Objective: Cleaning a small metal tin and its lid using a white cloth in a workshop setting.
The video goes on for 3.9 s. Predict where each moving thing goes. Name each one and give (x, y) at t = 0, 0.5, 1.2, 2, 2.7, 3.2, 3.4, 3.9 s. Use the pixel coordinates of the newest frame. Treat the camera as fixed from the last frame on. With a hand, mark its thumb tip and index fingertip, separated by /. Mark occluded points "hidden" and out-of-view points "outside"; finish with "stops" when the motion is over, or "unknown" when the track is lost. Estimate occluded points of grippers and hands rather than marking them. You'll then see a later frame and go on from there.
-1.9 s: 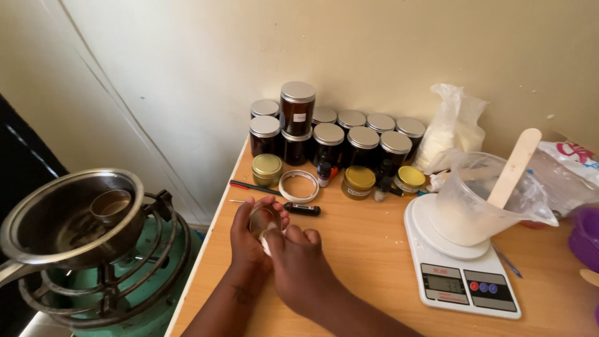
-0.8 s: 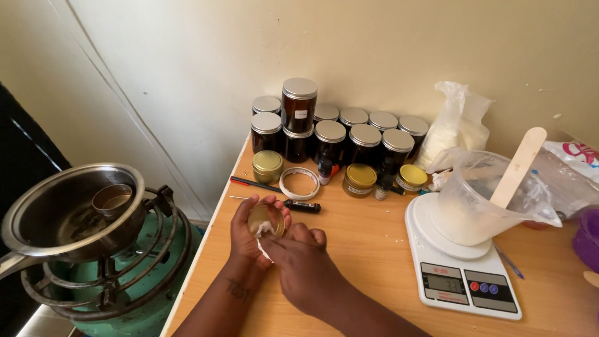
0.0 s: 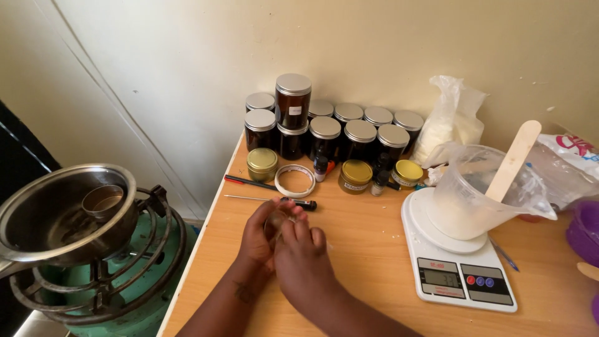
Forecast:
small gold metal tin lid: (276, 226) (262, 217) (272, 217) (284, 217) (265, 220) (259, 227) stops
crumpled white tissue: (303, 218) (313, 216) (269, 208) (294, 184) (330, 195) stops
left hand: (278, 198)/(288, 206) (247, 198)/(260, 187) (245, 192)/(293, 190) (273, 195)/(309, 191) (290, 214)/(267, 192) (278, 207)/(271, 241) (268, 214)/(268, 241) (270, 212)/(272, 239)
right hand: (283, 256)/(280, 243) (322, 209)/(314, 200) (265, 265)/(258, 221) (287, 224)/(289, 192) (422, 118)/(423, 109) unknown

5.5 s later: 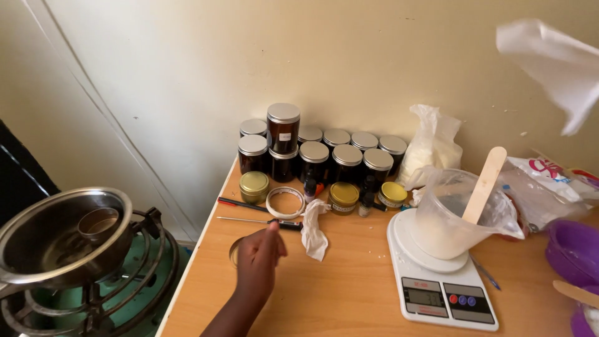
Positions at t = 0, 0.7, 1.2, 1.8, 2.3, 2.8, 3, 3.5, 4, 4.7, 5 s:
small gold metal tin lid: (241, 252) (241, 252) (241, 252) (241, 252) (241, 252) (241, 252) (241, 252) (251, 250) (273, 239) (303, 226) (303, 234)
white paper napkin: hidden (286, 271) (283, 297) (296, 240) (306, 250) (292, 241) (305, 232) (317, 224) (278, 238) (292, 237) (295, 248)
left hand: (273, 225)/(283, 257) (247, 221)/(292, 214) (266, 229)/(288, 246) (276, 242)/(308, 223) (327, 278)/(333, 240) (291, 250)/(311, 234) (256, 223)/(298, 219) (266, 257)/(255, 215) (289, 241)/(297, 233) (244, 220)/(262, 229) (248, 219)/(259, 237)

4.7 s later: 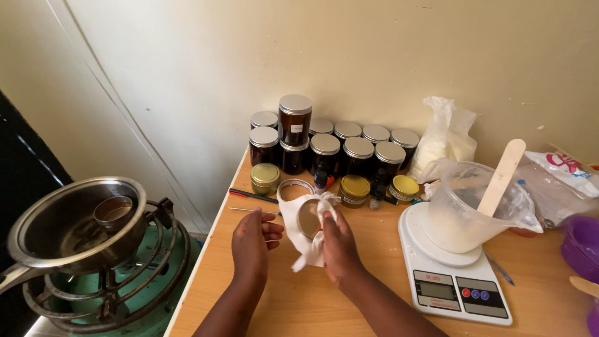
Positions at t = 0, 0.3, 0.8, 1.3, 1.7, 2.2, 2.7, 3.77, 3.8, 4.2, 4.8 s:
small gold metal tin lid: (313, 218) (314, 226) (301, 230) (299, 230) (303, 234) (301, 226) (294, 235) (287, 236) (286, 236) (272, 241) (271, 238)
white paper napkin: (303, 228) (306, 239) (305, 232) (302, 225) (310, 236) (310, 228) (302, 252) (295, 225) (293, 226) (275, 227) (276, 237)
left hand: (257, 210)/(274, 220) (262, 209)/(272, 226) (289, 223)/(278, 237) (287, 224)/(278, 233) (295, 223)/(280, 237) (295, 228)/(304, 254) (280, 212)/(303, 211) (278, 211)/(299, 205) (277, 211)/(300, 205) (247, 210)/(286, 200) (240, 210)/(282, 198)
right hand: (329, 213)/(318, 205) (327, 209)/(314, 218) (316, 223)/(313, 230) (317, 229)/(308, 219) (314, 227)/(305, 220) (318, 219)/(307, 219) (310, 218)/(299, 231) (305, 237)/(299, 216) (302, 239)/(295, 218) (272, 260)/(264, 246) (267, 261)/(277, 254)

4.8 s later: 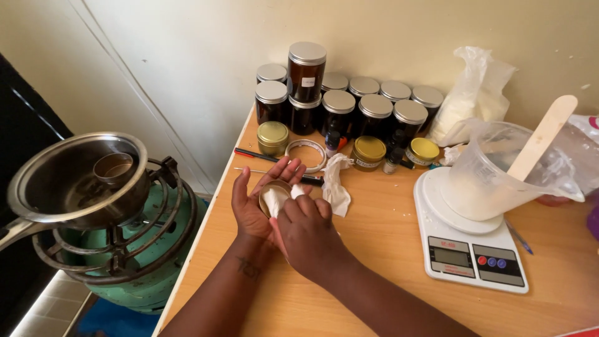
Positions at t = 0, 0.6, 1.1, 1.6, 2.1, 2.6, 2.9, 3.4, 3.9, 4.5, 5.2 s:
small gold metal tin lid: (276, 198) hidden hidden hidden hidden (271, 194) (281, 192) (308, 209) (308, 205) (358, 175) (358, 190)
white paper napkin: (281, 198) (274, 204) (269, 207) (270, 208) (268, 204) (293, 188) (314, 196) (304, 181) (310, 193) (361, 187) (399, 138)
left hand: (243, 169)/(287, 158) (248, 167)/(286, 167) (256, 170)/(284, 171) (267, 171)/(283, 173) (262, 167)/(293, 171) (253, 166)/(285, 158) (267, 171)/(286, 153) (300, 186)/(285, 156) (299, 181)/(310, 173) (272, 172)/(291, 186) (276, 172)/(296, 188)
right hand: (272, 222)/(282, 215) (269, 229)/(270, 223) (274, 225)/(269, 206) (275, 219)/(277, 208) (268, 225)/(264, 209) (300, 200)/(295, 198) (328, 175)/(312, 166) (310, 183)/(296, 182) (315, 179)/(306, 195) (371, 162)/(370, 165) (404, 138)/(405, 155)

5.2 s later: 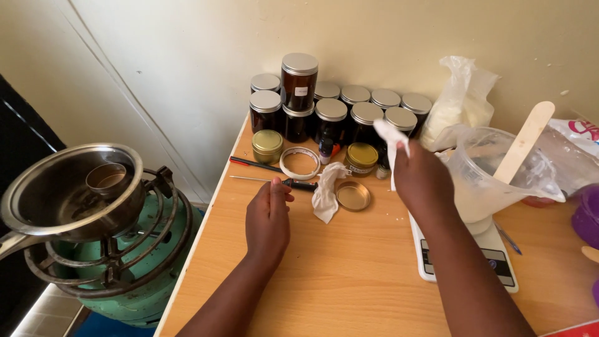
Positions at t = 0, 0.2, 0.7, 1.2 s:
white paper napkin: (392, 145) (376, 142) (280, 184) (278, 193)
left hand: (273, 180)/(293, 195) (271, 178)/(295, 188) (279, 176)/(287, 174) (299, 203)/(274, 201)
right hand: (397, 146)/(398, 162) (390, 140)/(377, 142) (281, 223)/(281, 193) (315, 209)/(307, 188)

